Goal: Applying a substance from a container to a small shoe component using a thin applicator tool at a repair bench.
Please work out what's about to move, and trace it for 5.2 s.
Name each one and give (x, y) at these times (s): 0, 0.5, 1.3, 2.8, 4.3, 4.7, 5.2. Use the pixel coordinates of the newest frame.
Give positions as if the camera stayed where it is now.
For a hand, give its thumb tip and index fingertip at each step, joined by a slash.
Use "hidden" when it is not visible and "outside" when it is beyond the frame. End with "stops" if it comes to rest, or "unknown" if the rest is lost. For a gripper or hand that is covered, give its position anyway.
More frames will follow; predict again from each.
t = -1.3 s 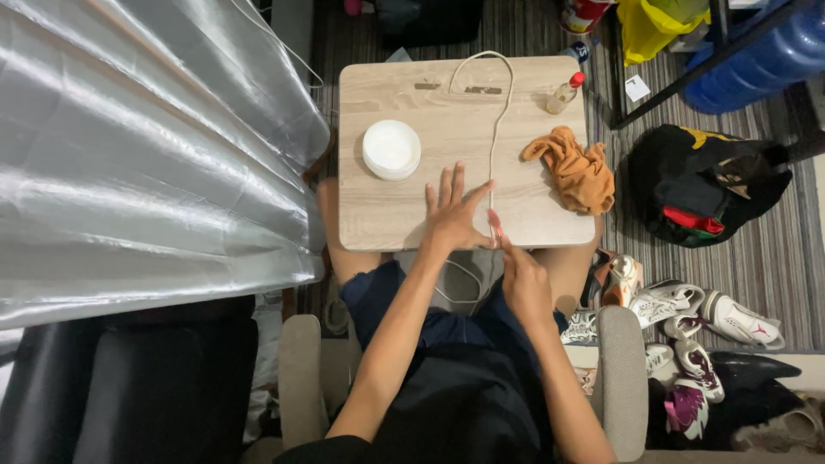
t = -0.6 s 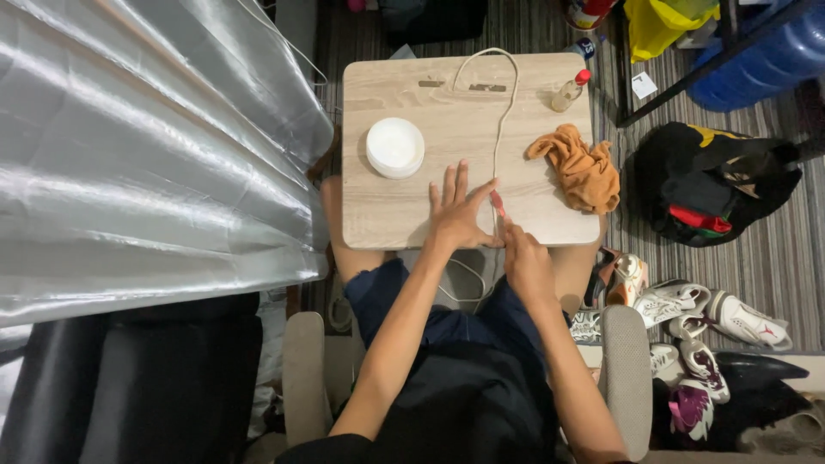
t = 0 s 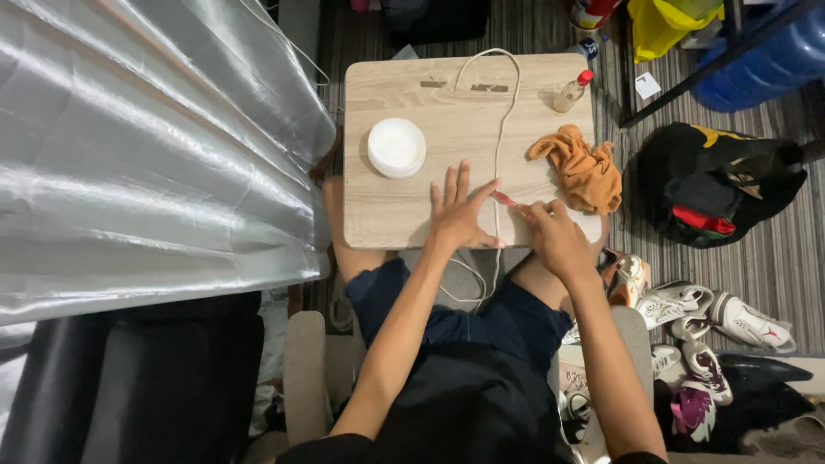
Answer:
red toothbrush: (513, 204) (511, 206) (513, 230) (519, 220) stops
right hand: (532, 223)/(527, 219) (530, 222)/(526, 221) (532, 239)/(527, 238) (537, 236)/(541, 229) stops

